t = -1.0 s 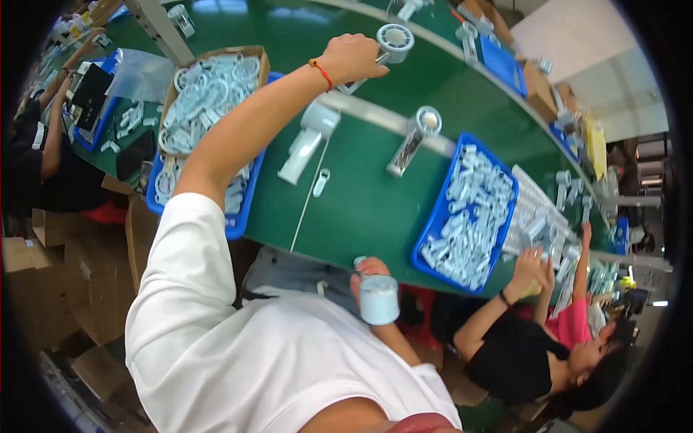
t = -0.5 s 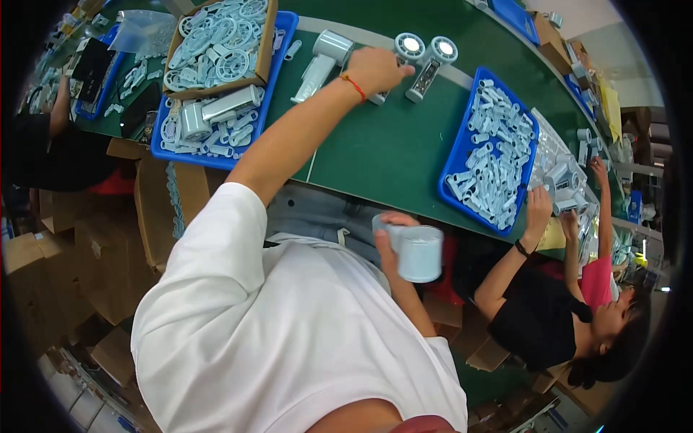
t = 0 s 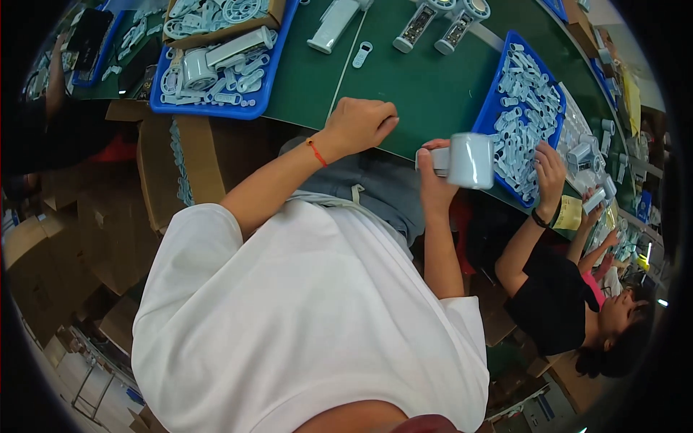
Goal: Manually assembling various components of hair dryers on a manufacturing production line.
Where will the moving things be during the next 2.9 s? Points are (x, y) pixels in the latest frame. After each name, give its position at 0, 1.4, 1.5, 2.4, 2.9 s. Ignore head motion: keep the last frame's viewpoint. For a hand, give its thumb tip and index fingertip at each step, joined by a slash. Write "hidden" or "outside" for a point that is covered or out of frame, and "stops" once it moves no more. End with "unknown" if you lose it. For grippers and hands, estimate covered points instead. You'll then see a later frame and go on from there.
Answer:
light blue hair dryer with button panel: (460, 160) (409, 108) (409, 108) (420, 102) (413, 107)
left hand: (394, 124)/(389, 123) (386, 145)/(406, 118) (389, 149)/(408, 119) (412, 147)/(398, 99) (392, 170)/(394, 92)
right hand: (422, 149)/(434, 141) (390, 163)/(434, 104) (389, 163)/(431, 105) (426, 143)/(421, 105) (411, 148)/(404, 120)

